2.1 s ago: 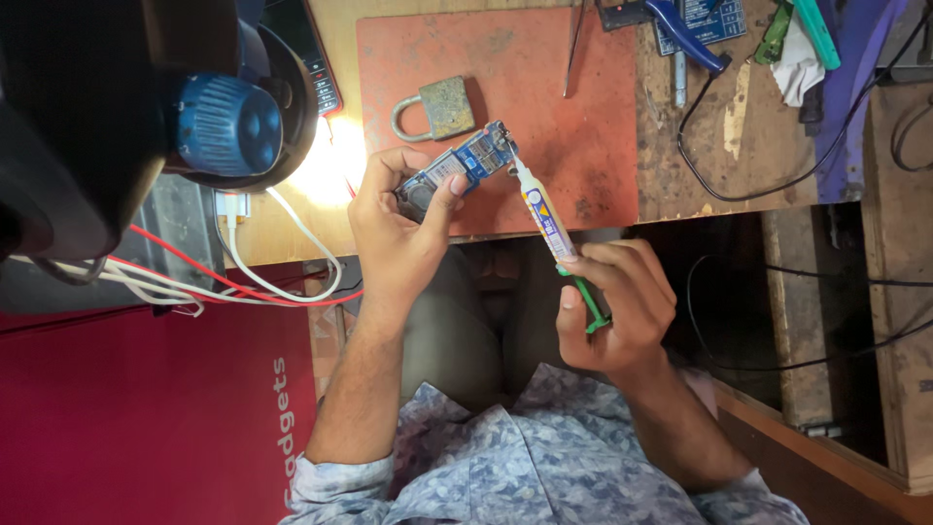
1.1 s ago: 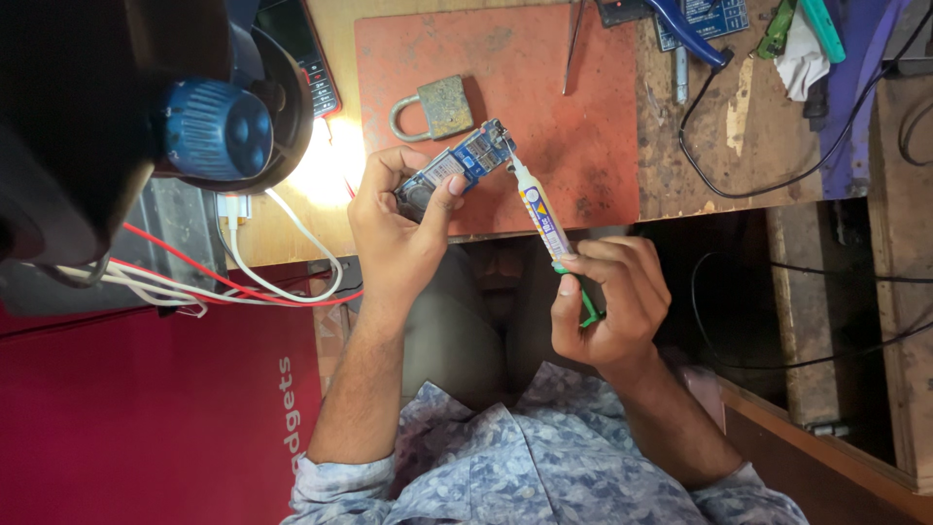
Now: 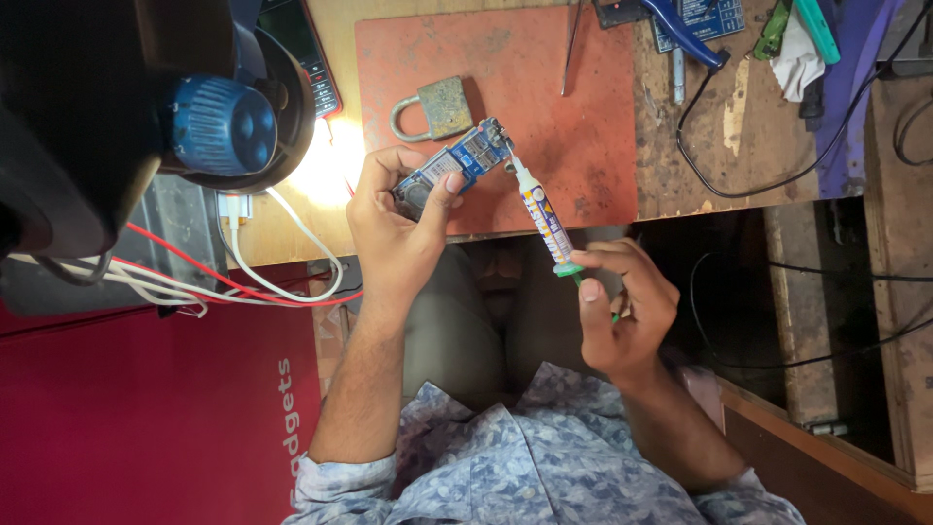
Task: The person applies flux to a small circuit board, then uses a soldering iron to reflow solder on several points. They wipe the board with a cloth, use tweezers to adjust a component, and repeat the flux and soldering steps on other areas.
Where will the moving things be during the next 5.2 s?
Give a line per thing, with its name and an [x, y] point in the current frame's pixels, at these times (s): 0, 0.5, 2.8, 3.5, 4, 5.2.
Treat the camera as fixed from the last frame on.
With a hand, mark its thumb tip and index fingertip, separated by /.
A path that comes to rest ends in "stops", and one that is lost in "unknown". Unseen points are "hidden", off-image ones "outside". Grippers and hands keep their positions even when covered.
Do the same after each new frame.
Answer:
small blue phone circuit board: [452, 168] [453, 167] [493, 181] [483, 172] [486, 171] [495, 139]
flux syringe with green plunger: [553, 233] [552, 230] [643, 60] stops
black soldering iron: hidden hidden [893, 229] [588, 273] [581, 273] [568, 249]
left hand: [455, 174]/[428, 165] [457, 175]/[430, 164] [492, 171]/[487, 155] [490, 174]/[482, 145] [492, 175]/[482, 145] [496, 165]/[423, 108]
right hand: [587, 276]/[582, 255] [570, 275]/[573, 254] outside [559, 224]/[571, 208] [555, 221]/[568, 202] [523, 223]/[549, 196]

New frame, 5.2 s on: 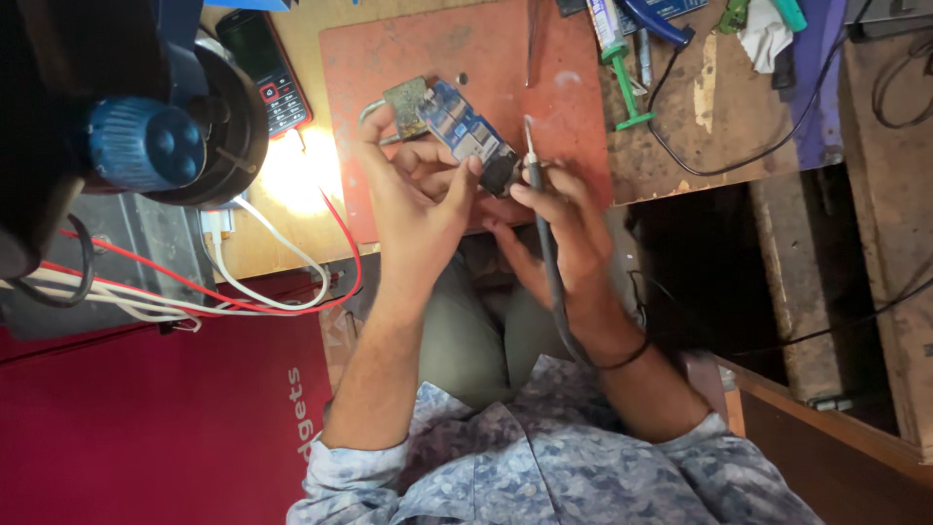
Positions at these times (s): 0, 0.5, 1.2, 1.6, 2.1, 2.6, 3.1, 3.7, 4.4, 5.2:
small blue phone circuit board: [468, 136] [494, 178] [507, 171] [506, 164] [508, 141] [492, 124] stops
black soldering iron: [547, 241] [571, 206] [619, 262] [597, 269] [600, 268] [595, 260] [597, 248] [599, 245] [594, 251] [591, 260]
left hand: [473, 162]/[397, 111] [415, 150]/[429, 127] [491, 185]/[480, 138] [517, 184]/[495, 135] [506, 154]/[512, 118] [493, 136]/[481, 116] stops
right hand: [502, 217]/[522, 188] [552, 166]/[544, 144] [560, 241]/[558, 230] [548, 258]/[542, 242] [550, 250]/[544, 231] [537, 236]/[531, 214] [539, 224]/[525, 205] [539, 221]/[524, 203] [535, 223]/[519, 206] [531, 231]/[522, 211]

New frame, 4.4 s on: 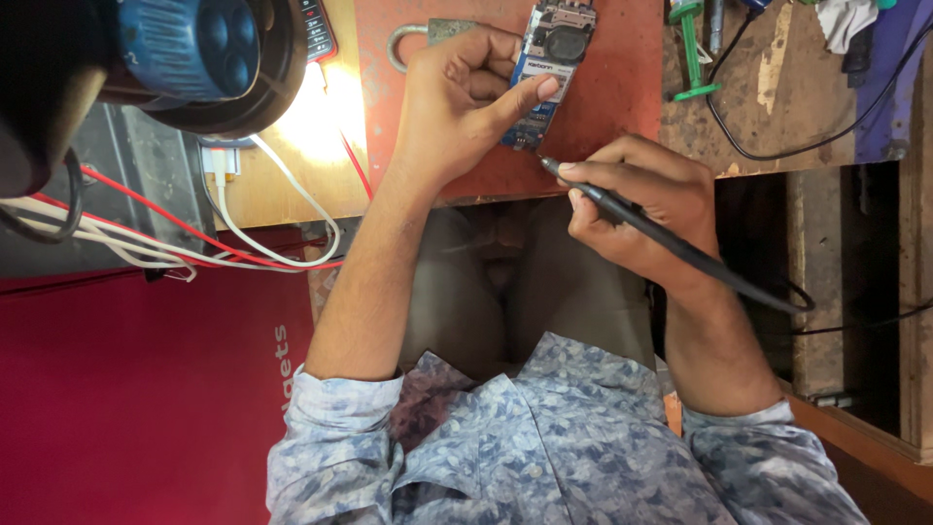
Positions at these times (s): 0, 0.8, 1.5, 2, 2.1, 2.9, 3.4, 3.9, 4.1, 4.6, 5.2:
small blue phone circuit board: [547, 73] [544, 75] [411, 86] [420, 90] [421, 90] [428, 99] [423, 96] [423, 93] [422, 92] [427, 91] [419, 88]
black soldering iron: [641, 223] [636, 232] [584, 226] [576, 188] [573, 191] [559, 188] [555, 162] [553, 186] [553, 182] [552, 193] [555, 180]
left hand: [548, 84]/[536, 60] [547, 84]/[537, 62] [418, 97]/[395, 78] [423, 97]/[404, 85] [424, 94]/[403, 85] [428, 106]/[408, 86] [425, 99]/[402, 80] [424, 103]/[402, 91] [421, 101]/[410, 91] [426, 105]/[415, 104] [420, 98]/[418, 109]
right hand: [577, 187]/[566, 166] [572, 196]/[569, 171] [518, 201]/[508, 178] [512, 169]/[508, 160] [509, 174]/[506, 161] [493, 175]/[481, 161] [484, 165]/[472, 150] [484, 177]/[470, 159] [482, 177]/[471, 160] [483, 180]/[466, 161] [490, 171]/[479, 153]

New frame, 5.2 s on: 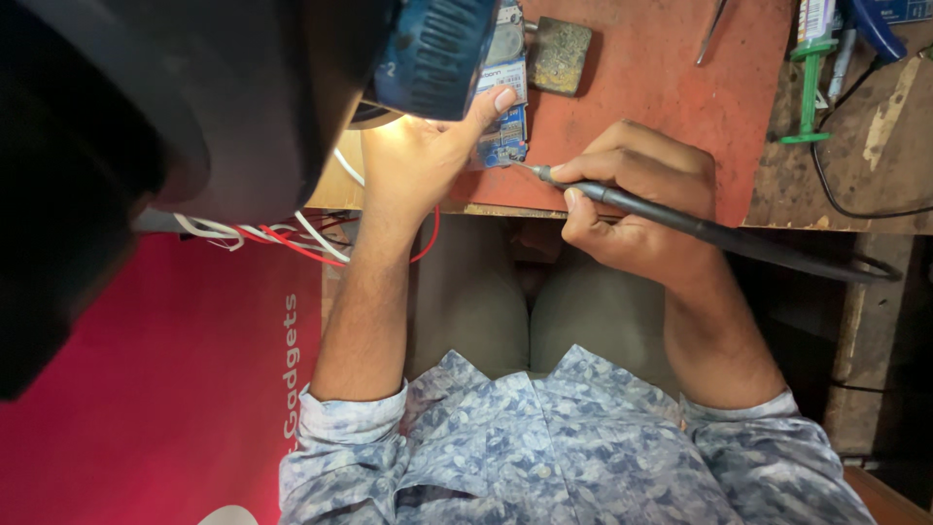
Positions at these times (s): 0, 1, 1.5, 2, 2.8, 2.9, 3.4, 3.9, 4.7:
black soldering iron: [641, 209] [636, 220] [631, 225] [643, 215] [643, 216] [636, 220] [642, 215] stops
left hand: [505, 95]/[495, 104] [508, 92]/[463, 163] [506, 93]/[463, 150] [506, 93]/[466, 149] [505, 95]/[490, 127] [503, 93]/[490, 119] [502, 97]/[500, 96] [504, 92]/[489, 129] [503, 92]/[468, 142]

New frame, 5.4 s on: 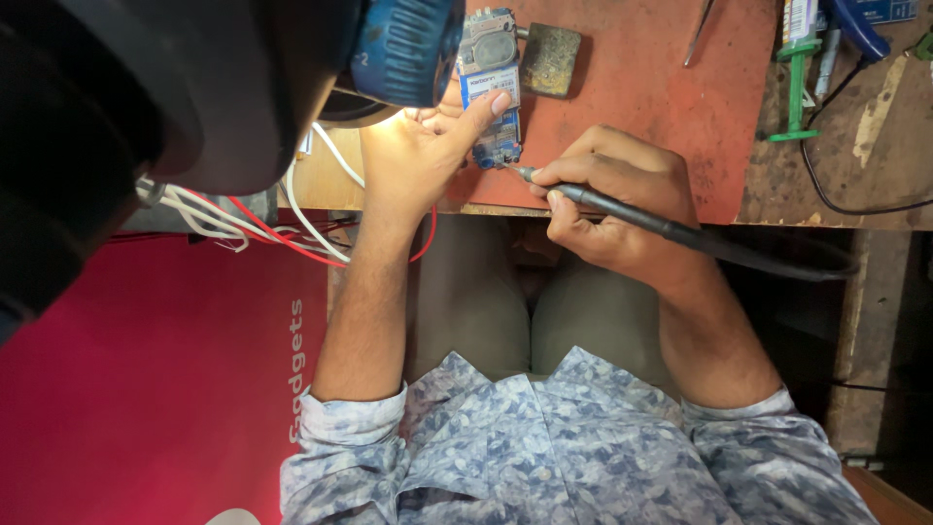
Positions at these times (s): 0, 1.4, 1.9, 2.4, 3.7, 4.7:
left hand: [495, 103]/[480, 136] [498, 103]/[494, 120] [500, 100]/[485, 125] [498, 100]/[470, 140] [496, 100]/[491, 101] [496, 100]/[488, 117]

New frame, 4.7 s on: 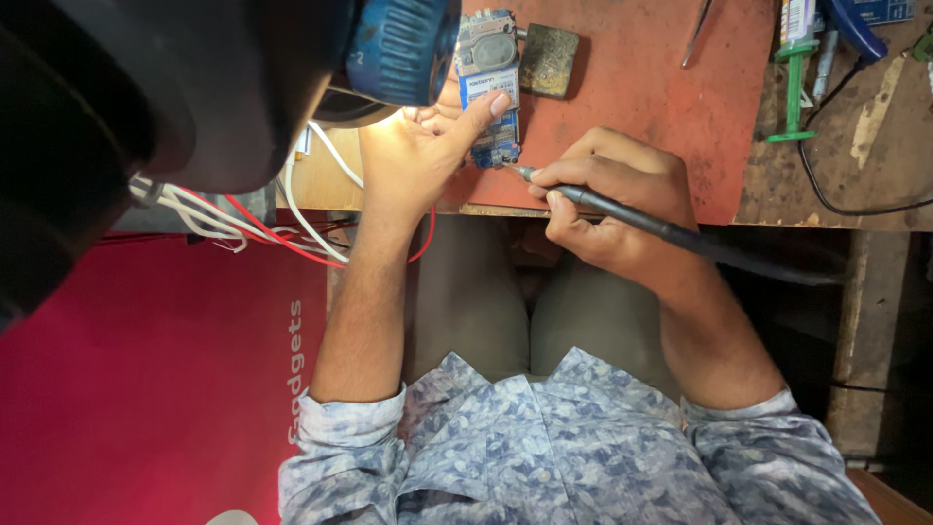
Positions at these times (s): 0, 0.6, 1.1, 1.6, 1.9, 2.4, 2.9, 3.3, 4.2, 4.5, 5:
black soldering iron: [628, 216] [621, 221] [621, 222] [622, 222] [615, 230] [628, 220] [629, 218] [627, 218] [636, 217] [625, 220] [626, 221]
left hand: [493, 102]/[486, 119] [494, 101]/[480, 128] [496, 102]/[489, 118] [495, 105]/[490, 115] [494, 104]/[485, 120] [494, 102]/[473, 135] [501, 96]/[482, 126] [497, 99]/[476, 134] [495, 99]/[476, 114] [495, 99]/[488, 107] [498, 101]/[479, 128]

